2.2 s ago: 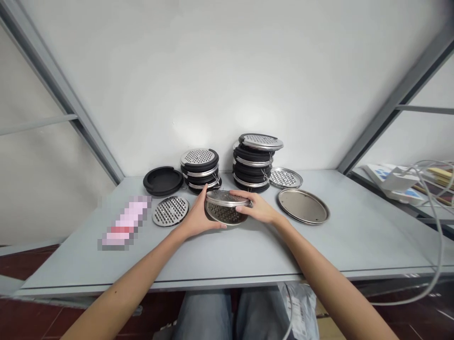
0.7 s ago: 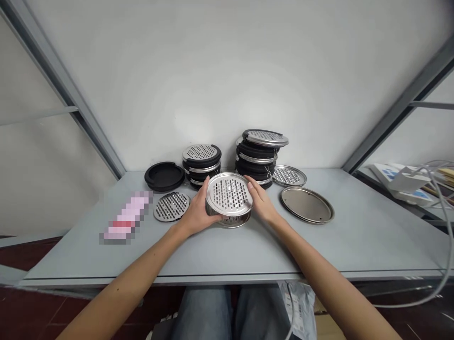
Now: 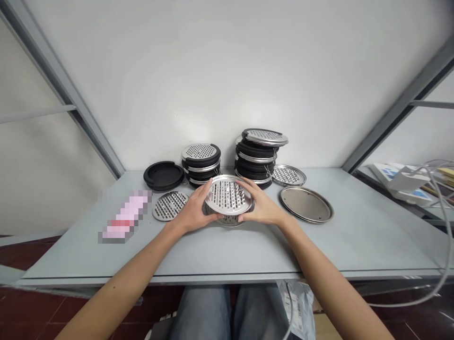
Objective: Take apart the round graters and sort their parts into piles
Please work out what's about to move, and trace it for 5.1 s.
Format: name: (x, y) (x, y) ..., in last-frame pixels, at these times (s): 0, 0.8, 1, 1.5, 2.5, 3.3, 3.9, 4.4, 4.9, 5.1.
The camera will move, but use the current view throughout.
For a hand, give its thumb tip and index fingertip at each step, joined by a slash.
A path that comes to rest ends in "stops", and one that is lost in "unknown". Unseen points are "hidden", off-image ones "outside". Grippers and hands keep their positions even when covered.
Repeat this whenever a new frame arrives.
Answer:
perforated steel lid with rim: (229, 195) (259, 170) (320, 152) (302, 177) hidden (288, 173) stops
flat perforated grater disc: (231, 219) (231, 219) (231, 219) (231, 219) (231, 219) (231, 219) (231, 219) (231, 219) (228, 208) (227, 208)
round steel base tray: (231, 221) (231, 221) (231, 221) (231, 221) (231, 221) (231, 221) (231, 221) (231, 221) (228, 209) (227, 209)
left hand: (223, 217)/(213, 178) (220, 210)/(208, 176) (220, 213)/(217, 184) (225, 222)/(224, 196) (225, 224)/(223, 200) (223, 230)/(221, 199) (223, 229)/(221, 200) (223, 230)/(220, 198) (224, 229)/(220, 194) (224, 228)/(217, 189)
right hand: (237, 222)/(235, 180) (266, 201)/(269, 162) (311, 179)/(326, 153) (293, 177)/(315, 177) unknown

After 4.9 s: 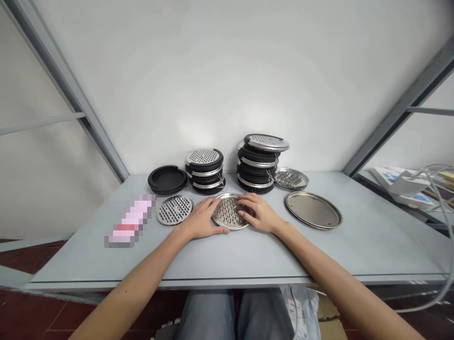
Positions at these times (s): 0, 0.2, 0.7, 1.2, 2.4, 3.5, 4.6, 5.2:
flat perforated grater disc: (231, 212) (231, 211) (235, 218) (236, 223) (232, 210) (233, 211) (234, 215) (235, 218)
round steel base tray: (231, 212) (231, 212) (235, 219) (236, 224) (232, 211) (233, 212) (234, 216) (235, 219)
left hand: (228, 232)/(223, 197) (228, 232)/(220, 192) (227, 235)/(228, 200) (223, 233)/(227, 203) (216, 215)/(218, 200) (206, 213)/(220, 212) (211, 220)/(219, 218) (221, 219)/(225, 204)
right hand: (239, 212)/(234, 204) (240, 212)/(235, 206) (245, 205)/(241, 203) (247, 207)/(243, 209) (248, 208)/(243, 209) (251, 210)/(250, 213) (260, 198)/(259, 198) (258, 202)/(254, 202)

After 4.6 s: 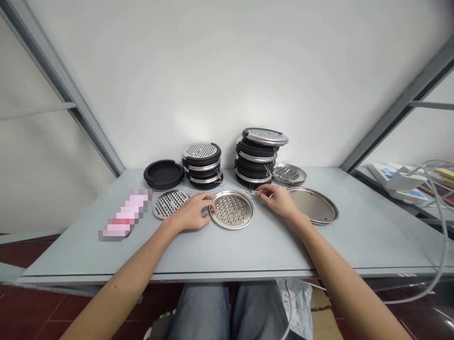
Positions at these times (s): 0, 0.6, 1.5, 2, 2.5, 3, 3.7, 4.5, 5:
flat perforated grater disc: (231, 210) (232, 213) (240, 220) (240, 216) (234, 212) stops
round steel base tray: (231, 211) (232, 214) (240, 221) (240, 217) (234, 213) stops
left hand: (207, 214)/(216, 212) (218, 214)/(222, 199) (226, 237)/(226, 199) (227, 232)/(226, 201) (224, 229)/(223, 200) stops
right hand: (258, 193)/(256, 193) (255, 197)/(252, 197) (260, 194)/(252, 193) (249, 192)/(247, 193) (237, 192)/(235, 194) (238, 193)/(238, 195) stops

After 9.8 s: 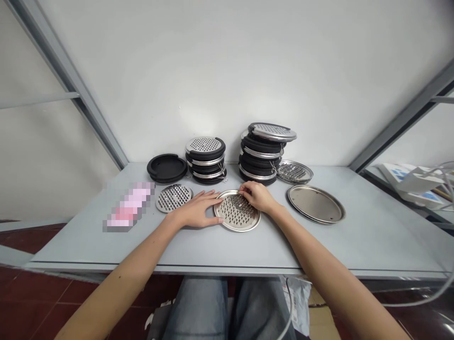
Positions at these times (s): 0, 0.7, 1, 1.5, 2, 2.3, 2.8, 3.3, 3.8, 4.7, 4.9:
flat perforated grater disc: (238, 211) (237, 211) (237, 210) (236, 213) (234, 210) (236, 214) (235, 214) (236, 213) (235, 213) (242, 195) (241, 190)
right hand: (241, 192)/(240, 194) (243, 191)/(241, 194) (242, 190)/(241, 192) (248, 188)/(245, 188) (241, 192)/(237, 191) (239, 197)/(236, 199) (241, 199)/(240, 201) (243, 197)/(240, 199) (241, 194)/(240, 196) (247, 179)/(248, 173) (249, 176)/(249, 168)

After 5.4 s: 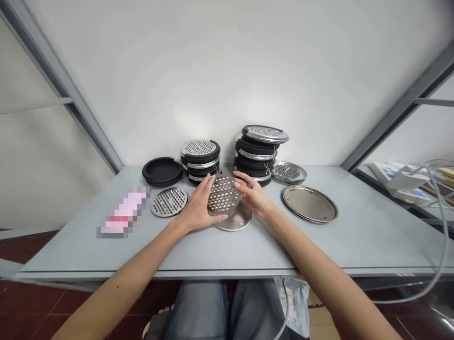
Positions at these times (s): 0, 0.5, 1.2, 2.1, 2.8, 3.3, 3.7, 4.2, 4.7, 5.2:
flat perforated grater disc: (223, 195) (217, 197) (173, 198) (168, 201) stops
round steel base tray: (231, 217) (231, 217) (231, 217) (231, 217) (230, 212) (232, 204) (226, 195) (223, 193) (266, 200) (314, 200)
left hand: (226, 217)/(216, 175) (223, 217)/(213, 173) (186, 204)/(167, 183) (221, 215)/(222, 191) (221, 235)/(226, 189) (224, 230)/(225, 185) (219, 202)/(219, 184) (217, 199)/(215, 182) (206, 186)/(213, 179) (212, 190)/(215, 186)
right hand: (236, 183)/(234, 173) (235, 188)/(230, 177) (238, 185)/(234, 179) (241, 184)/(238, 182) (239, 195)/(236, 191) (240, 186)/(239, 181) (246, 177)/(235, 185) (223, 207)/(216, 204) (273, 218)/(266, 215) (303, 208)/(301, 207)

